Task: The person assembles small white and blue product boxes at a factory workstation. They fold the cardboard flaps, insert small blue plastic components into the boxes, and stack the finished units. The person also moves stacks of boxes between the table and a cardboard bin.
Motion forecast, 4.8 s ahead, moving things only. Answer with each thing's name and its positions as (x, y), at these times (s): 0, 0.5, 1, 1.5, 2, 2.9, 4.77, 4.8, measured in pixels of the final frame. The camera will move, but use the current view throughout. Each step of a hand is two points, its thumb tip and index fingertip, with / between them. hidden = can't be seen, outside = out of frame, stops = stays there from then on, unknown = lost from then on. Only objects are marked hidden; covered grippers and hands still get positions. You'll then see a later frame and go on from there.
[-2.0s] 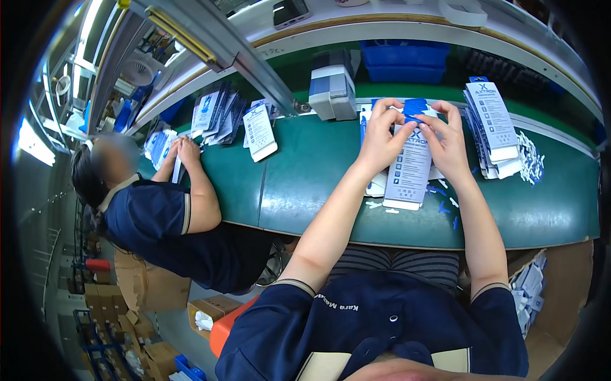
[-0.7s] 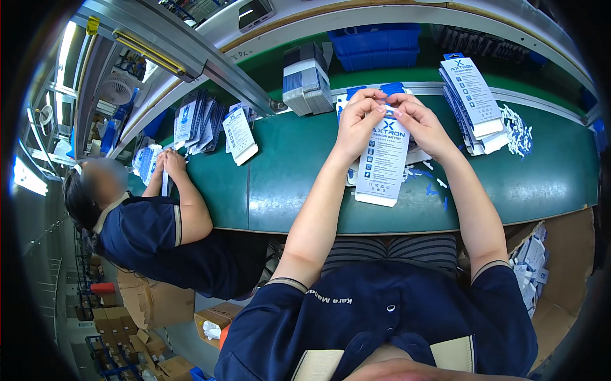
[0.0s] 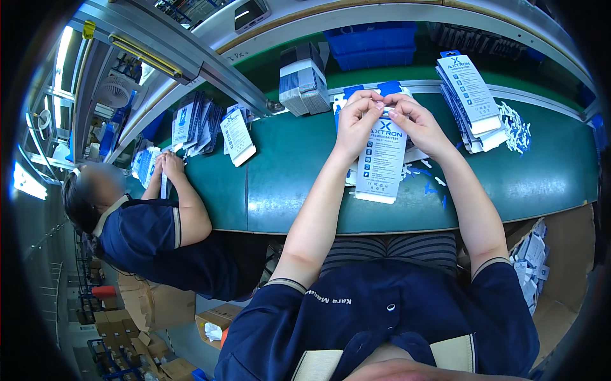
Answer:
white and blue Axtron box: (383, 154) (383, 146) (388, 127) (393, 145) (392, 147) (393, 149) (391, 156) (392, 157)
left hand: (382, 108)/(381, 116) (369, 99)/(369, 113) (378, 99)/(363, 81) (367, 96)/(369, 112) (368, 96)/(370, 114) (370, 100)/(369, 102) (398, 107)/(388, 115) (400, 108)/(390, 114)
right hand: (390, 113)/(393, 124) (385, 117)/(384, 88) (394, 105)/(401, 83) (396, 105)/(401, 108) (403, 99)/(394, 98) (408, 101)/(401, 101) (404, 100)/(417, 116) (403, 101)/(417, 117)

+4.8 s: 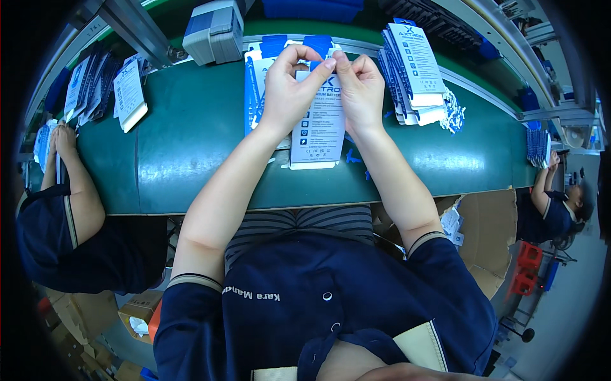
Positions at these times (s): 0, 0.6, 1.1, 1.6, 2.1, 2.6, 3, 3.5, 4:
white and blue Axtron box: (318, 119) (300, 59) (423, 25) (420, 50) stops
white and blue Axtron box: hidden (301, 91) (301, 91) (301, 91) (296, 91) (305, 65) (343, 39) (352, 59) (345, 57)
left hand: (333, 63)/(318, 69) (274, 37)/(266, 35) (293, 42)/(284, 40) (299, 74)/(278, 39) (306, 79)/(271, 42) (307, 49)/(282, 8) (298, 40)/(297, 29) (323, 59)/(326, 48) (284, 25)/(305, 30)
right hand: (338, 56)/(350, 76) (297, 92)/(323, 46) (401, 51)/(425, 28) (366, 51)/(379, 45) (323, 75)/(329, 71) (330, 60)/(329, 54) (368, 50)/(370, 38) (327, 98)/(340, 30) (330, 81)/(356, 30)

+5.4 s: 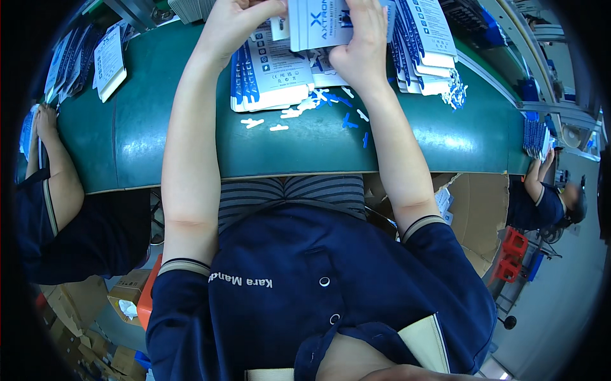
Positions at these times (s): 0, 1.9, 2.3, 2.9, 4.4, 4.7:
white and blue Axtron box: (334, 21) (309, 26) (307, 27) (328, 17) (316, 27) (310, 33)
right hand: (347, 35)/outside (321, 43)/outside (320, 43)/outside (331, 36)/outside (338, 37)/outside (338, 37)/outside

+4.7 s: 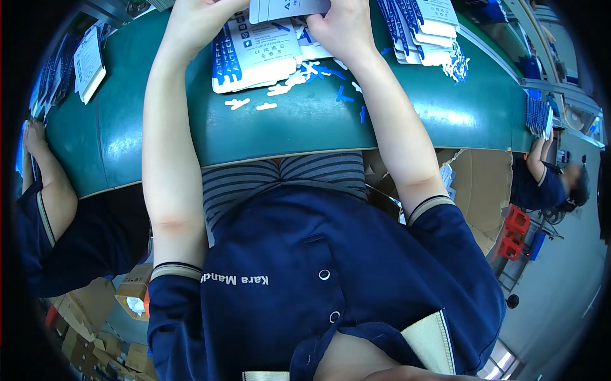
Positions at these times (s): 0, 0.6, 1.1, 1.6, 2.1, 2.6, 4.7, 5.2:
right hand: (327, 7)/outside (330, 5)/outside (334, 4)/outside (334, 6)/outside (328, 5)/outside (327, 6)/outside (307, 5)/outside unknown

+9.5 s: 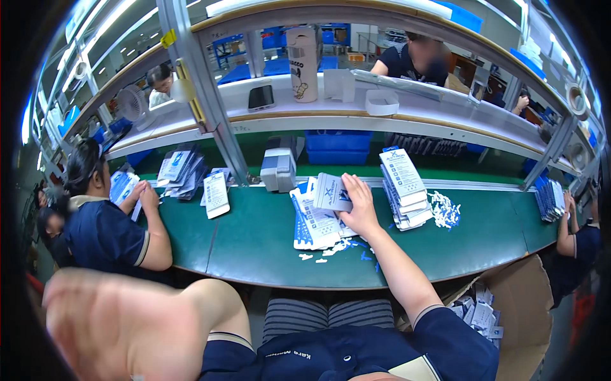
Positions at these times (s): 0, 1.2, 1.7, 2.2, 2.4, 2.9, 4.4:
white and blue Axtron box: (335, 193) (348, 182) (348, 189) (341, 191) (348, 186) (344, 194) (339, 225)
right hand: (341, 210)/(344, 177) (350, 201)/(356, 166) (355, 186)/(342, 189) (345, 189)/(339, 193) (357, 182)/(347, 186) (354, 183)/(348, 184) (345, 199)/(343, 186)

